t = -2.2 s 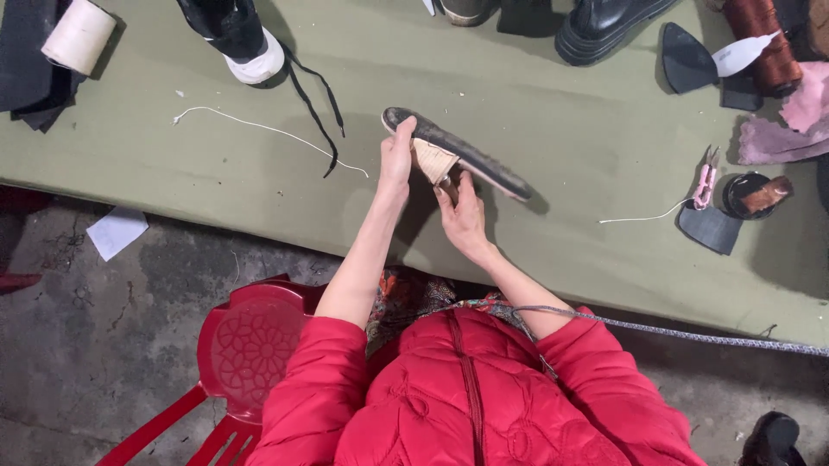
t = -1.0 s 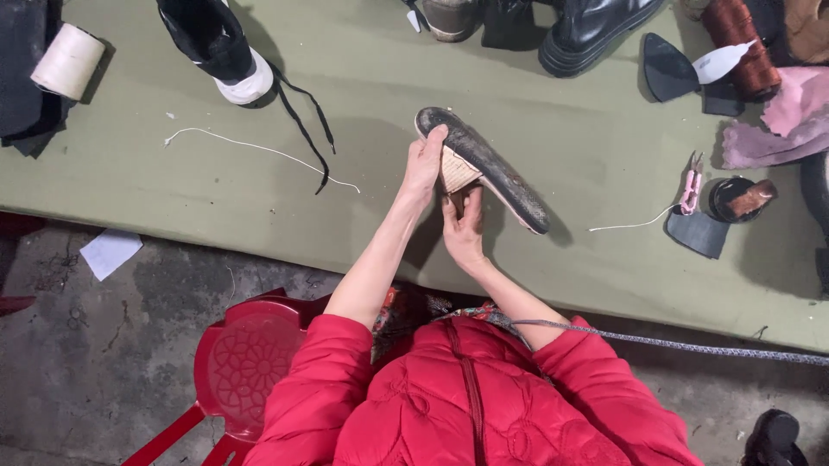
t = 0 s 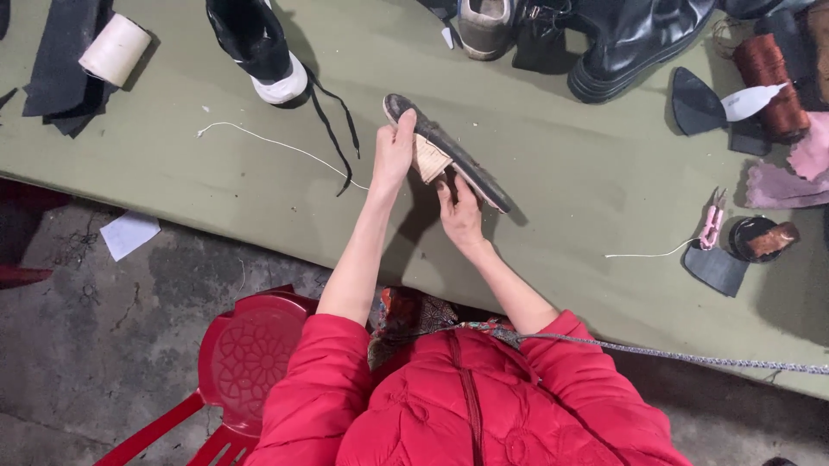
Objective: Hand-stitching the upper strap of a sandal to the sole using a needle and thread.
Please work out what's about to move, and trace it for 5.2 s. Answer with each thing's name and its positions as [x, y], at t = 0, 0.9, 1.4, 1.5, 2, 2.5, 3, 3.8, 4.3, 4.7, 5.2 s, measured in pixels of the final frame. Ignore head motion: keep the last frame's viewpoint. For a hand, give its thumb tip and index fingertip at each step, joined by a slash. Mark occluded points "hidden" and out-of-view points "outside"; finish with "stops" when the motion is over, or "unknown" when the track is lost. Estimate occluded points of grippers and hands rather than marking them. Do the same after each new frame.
slide sandal with cream strap: [444, 154] [453, 151] [458, 152] [462, 147] [458, 145] [463, 143] [456, 152] [457, 151] [460, 146] [459, 149] [471, 157]
left hand: [415, 114]/[418, 146] [421, 117]/[422, 148] [429, 119]/[426, 146] [427, 117]/[423, 142] [422, 118]/[382, 122] [429, 130]/[430, 121] [419, 136]/[421, 130] [414, 135]/[429, 128] [411, 152]/[425, 118] [423, 133]/[422, 125] [423, 128]/[436, 122]
right hand: [442, 179]/[445, 170] [448, 176]/[452, 160] [453, 177]/[450, 186] [455, 177]/[452, 185] [451, 173]/[446, 170] [455, 172]/[450, 168] [449, 179]/[446, 187] [451, 173]/[444, 187] [460, 166]/[451, 176] [451, 170]/[444, 173] [457, 180]/[463, 172]

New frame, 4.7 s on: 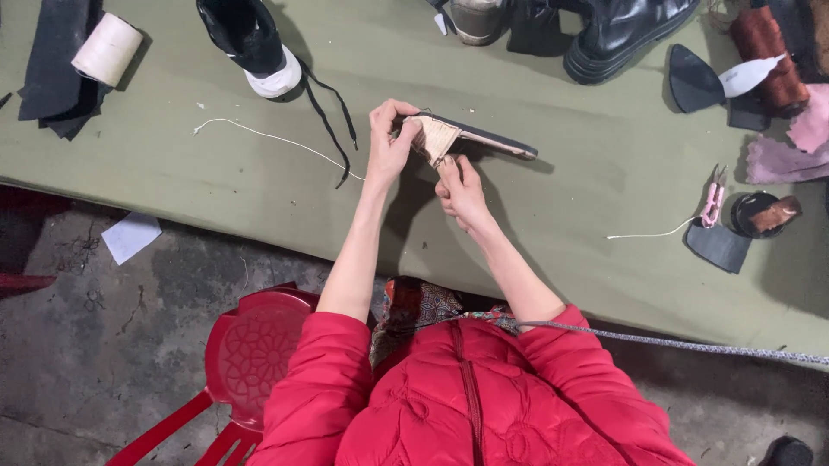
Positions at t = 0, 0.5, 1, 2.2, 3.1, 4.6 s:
slide sandal with cream strap: [455, 137] [467, 144] [461, 164] stops
left hand: [418, 122]/[416, 114] [418, 116]/[430, 110] [410, 150]/[427, 128] [427, 141]/[428, 135] stops
right hand: [447, 159]/[440, 162] [453, 168]/[459, 160] [458, 180]/[463, 166] [471, 158]/[468, 158] [452, 179]/[462, 163] [454, 171]/[459, 157]

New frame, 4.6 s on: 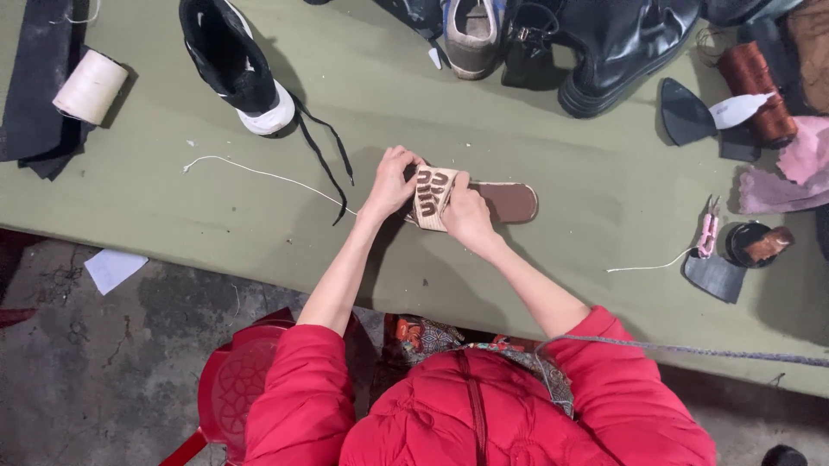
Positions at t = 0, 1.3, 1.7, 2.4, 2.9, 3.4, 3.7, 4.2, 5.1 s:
slide sandal with cream strap: [457, 199] [450, 204] [456, 208] [454, 201] [453, 202] [444, 209] [440, 210] [440, 212] [432, 204]
left hand: [423, 177]/[422, 170] [403, 223]/[407, 222] [415, 227]/[420, 226] [398, 208]/[402, 196] [404, 210]/[408, 192] [406, 234]/[408, 215] [401, 231]/[403, 204] [400, 231]/[399, 226] [388, 203]/[389, 200]
right hand: [451, 202]/[456, 188] [450, 221]/[455, 198] [452, 219]/[455, 196] [454, 217]/[457, 203] [456, 222]/[457, 202] [455, 216]/[452, 215] [450, 217]/[451, 215] [448, 219]/[452, 219] [452, 229]/[445, 209]

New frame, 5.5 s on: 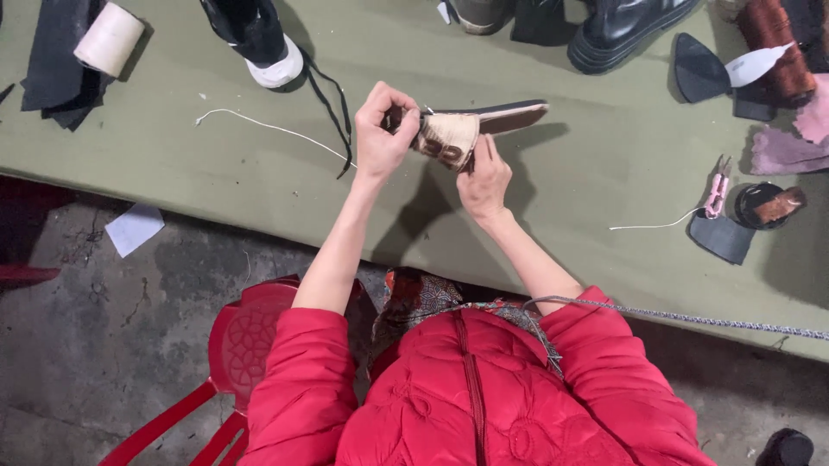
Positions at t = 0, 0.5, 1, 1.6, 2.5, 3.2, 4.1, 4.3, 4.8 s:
left hand: [413, 112]/[412, 118] [423, 111]/[425, 112] [424, 120]/[426, 116] [419, 108]/[418, 115] [421, 110]/[420, 113] [432, 102]/[429, 106] [431, 102]/[421, 108] [401, 105]/[418, 108] [411, 137]/[426, 111]
right hand: [473, 173]/[477, 139] [468, 177]/[477, 143] [468, 176]/[474, 147] [470, 184]/[477, 142] [471, 184]/[477, 145] [468, 185]/[478, 143] [469, 183]/[476, 142] [474, 179]/[472, 144] [460, 158]/[458, 144]

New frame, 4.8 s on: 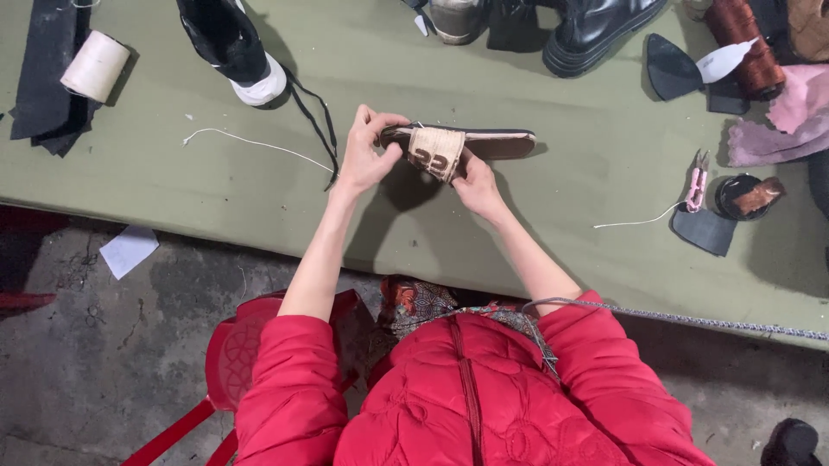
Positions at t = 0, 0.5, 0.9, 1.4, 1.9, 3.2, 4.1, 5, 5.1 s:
left hand: [395, 147]/[408, 121] [408, 130]/[405, 115] [408, 123]/[404, 109] [406, 118]/[402, 112] [406, 121]/[404, 107] [416, 112]/[407, 98] stops
right hand: [444, 165]/[441, 152] [451, 164]/[449, 146] [458, 170]/[460, 158] [458, 174]/[460, 171] [456, 175]/[463, 162] [454, 177]/[459, 168] [457, 177]/[466, 166] [456, 175]/[454, 184] [456, 173]/[453, 185]

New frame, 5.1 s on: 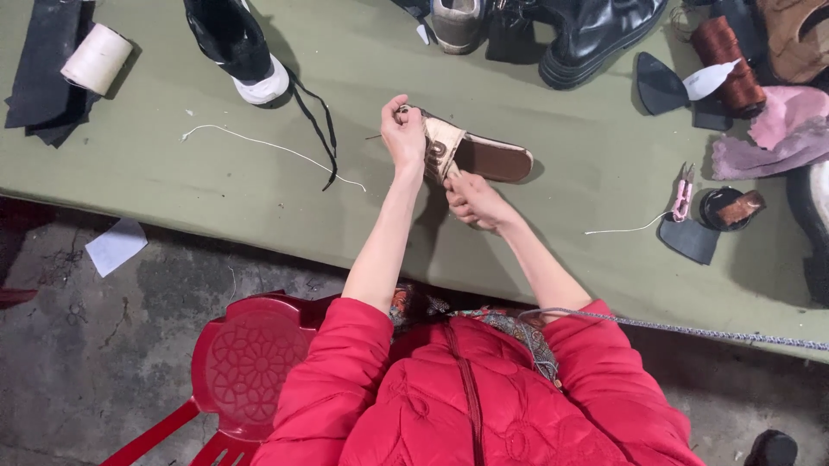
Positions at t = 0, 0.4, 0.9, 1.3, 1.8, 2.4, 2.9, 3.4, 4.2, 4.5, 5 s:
slide sandal with cream strap: [461, 150] [466, 154] [458, 169] [449, 171] [438, 157] [431, 165] [391, 150] [393, 131] [413, 167] [422, 158] [418, 154]
wooden-handled stitching awl: [453, 173] [462, 171] [456, 186] [453, 188] [442, 187] [428, 186] [437, 192] [454, 197] [478, 172] [468, 161] [458, 159]
left hand: [415, 114]/[406, 100] [420, 116]/[412, 104] [409, 127]/[401, 137] [410, 129]/[411, 152] [385, 128]/[392, 154] [380, 130]/[392, 155] [330, 126]/[350, 142] [355, 121]/[361, 138] [390, 146]/[393, 158] [407, 147]/[407, 162] [383, 145]/[398, 164]
right hand: [451, 175]/[448, 187] [458, 182]/[468, 174] [454, 199]/[465, 192] [453, 201]/[461, 194] [446, 188]/[450, 168] [429, 181]/[433, 200] [432, 197]/[446, 199] [450, 200]/[450, 192] [440, 179]/[474, 146] [433, 159]/[460, 149] [429, 154]/[453, 155]

